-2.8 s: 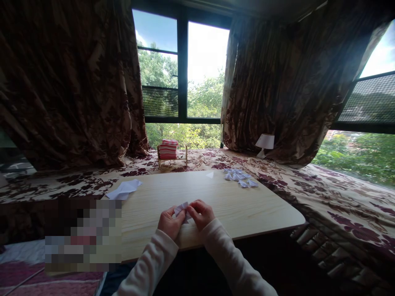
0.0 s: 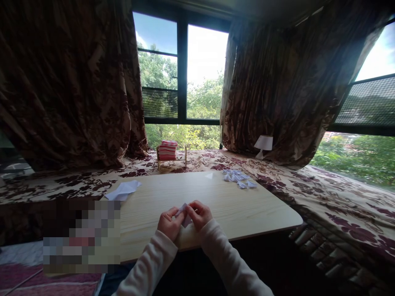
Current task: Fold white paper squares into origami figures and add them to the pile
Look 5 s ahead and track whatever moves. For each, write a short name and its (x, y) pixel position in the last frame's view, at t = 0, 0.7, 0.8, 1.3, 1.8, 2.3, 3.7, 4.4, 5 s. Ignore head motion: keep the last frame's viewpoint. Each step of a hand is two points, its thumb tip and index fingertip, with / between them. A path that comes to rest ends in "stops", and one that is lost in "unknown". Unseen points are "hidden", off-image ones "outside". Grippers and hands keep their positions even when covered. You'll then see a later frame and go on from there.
folded white origami paper: (185, 214) (184, 203) (184, 205) (179, 201) (180, 202) (181, 202) (182, 202) stops
left hand: (187, 211)/(189, 214) (177, 202)/(185, 212) (178, 203)/(184, 214) (179, 205)/(183, 206) (179, 205)/(183, 207) (180, 206)/(182, 213) (184, 210)/(188, 208) (184, 211)/(184, 213) (184, 210)/(183, 214)
right hand: (188, 206)/(187, 212) (194, 205)/(188, 203) (192, 207)/(185, 207) (184, 214)/(180, 210) (183, 211)/(180, 214) (185, 212)/(181, 214) (189, 206)/(188, 209) (186, 209)/(187, 215) (185, 211)/(184, 214)

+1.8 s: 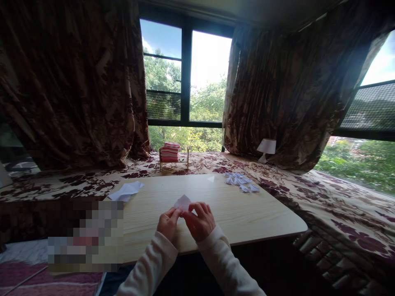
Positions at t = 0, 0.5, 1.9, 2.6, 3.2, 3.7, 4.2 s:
left hand: (182, 207)/(186, 209) (183, 209)/(185, 216) (187, 212)/(190, 211) (187, 213)/(187, 216) (186, 212)/(186, 217) (187, 212)/(186, 217) (188, 214)/(185, 220)
right hand: (186, 214)/(183, 216) (188, 215)/(184, 217) (192, 208)/(190, 212) (189, 212)/(190, 218) stops

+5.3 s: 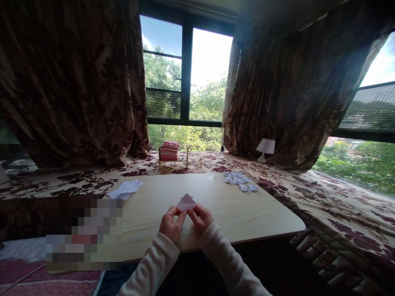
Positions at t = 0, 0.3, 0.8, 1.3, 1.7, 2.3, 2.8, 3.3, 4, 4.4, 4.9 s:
folded white origami paper: (186, 202) (187, 202) (184, 206) (185, 211) (186, 213) (185, 213) (184, 215) (184, 214) (183, 213) (185, 213) (187, 216)
left hand: (187, 211)/(185, 216) (182, 207)/(184, 213) (184, 207)/(184, 207) (182, 206)/(182, 203) (185, 208)/(187, 208) (184, 209)/(187, 209) (182, 208)/(186, 210) (181, 208)/(184, 210) (184, 209)/(185, 211) (184, 210)/(183, 208) (187, 212)/(186, 212)

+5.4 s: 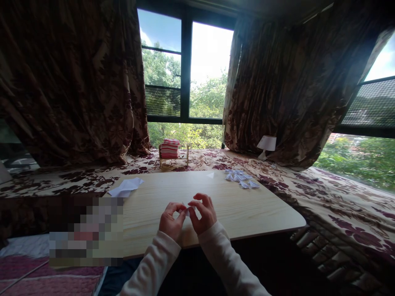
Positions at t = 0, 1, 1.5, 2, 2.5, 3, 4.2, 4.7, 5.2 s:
folded white origami paper: (187, 211) (188, 209) (189, 209) (191, 211) (183, 202) (185, 203) (184, 203) (185, 204) (187, 204)
left hand: (186, 209)/(186, 211) (186, 208)/(187, 206) (186, 208)/(188, 210) (189, 210)/(191, 217) (178, 204)/(179, 213) (181, 205)/(181, 215) (178, 205)/(179, 216) (181, 207)/(182, 217) (187, 209)/(187, 221)

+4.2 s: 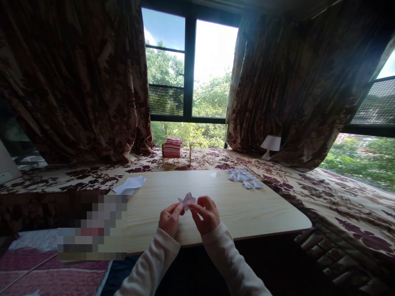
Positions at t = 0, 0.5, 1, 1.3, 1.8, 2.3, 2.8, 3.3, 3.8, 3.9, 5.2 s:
folded white origami paper: (188, 201) (188, 202) (191, 203) (192, 202) (190, 204) (190, 201) (192, 203) (192, 206) (194, 201) (194, 201) (199, 202)
left hand: (182, 203)/(182, 214) (185, 205)/(186, 215) (190, 208)/(190, 219) (193, 210)/(193, 219) (191, 209)/(194, 213) (190, 209)/(193, 208) (192, 209)/(196, 210) (193, 211)/(197, 214) (190, 208)/(194, 212) (190, 208)/(194, 212) (194, 210)/(197, 214)
right hand: (194, 208)/(188, 205) (194, 208)/(190, 208) (196, 204)/(195, 206) (197, 204)/(196, 205) (198, 203)/(196, 203) (196, 203)/(194, 206) (195, 204)/(196, 213) (197, 203)/(197, 214) (199, 202)/(198, 212) (198, 202)/(197, 212) (195, 204)/(195, 211)

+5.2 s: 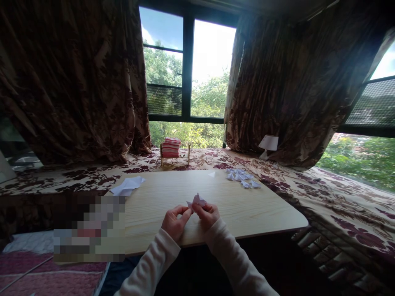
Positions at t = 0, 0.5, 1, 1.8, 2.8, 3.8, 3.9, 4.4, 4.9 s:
folded white origami paper: (197, 202) (197, 203) (196, 203) (192, 201) (190, 202) (190, 207) (190, 207) (190, 211) (191, 207)
left hand: (192, 210)/(195, 214) (192, 212)/(197, 214) (194, 212)/(198, 214) (191, 208)/(193, 213) (190, 208)/(191, 214) (190, 209)/(190, 209) (189, 209)/(189, 207) (188, 210)/(190, 211) (185, 207)/(184, 204)
right hand: (193, 204)/(193, 211) (193, 205)/(193, 210) (191, 206)/(192, 212) (192, 204)/(194, 209) (204, 199)/(199, 202) (195, 210)/(192, 209) (194, 210)/(192, 210) (194, 210)/(192, 211) (203, 200)/(199, 199)

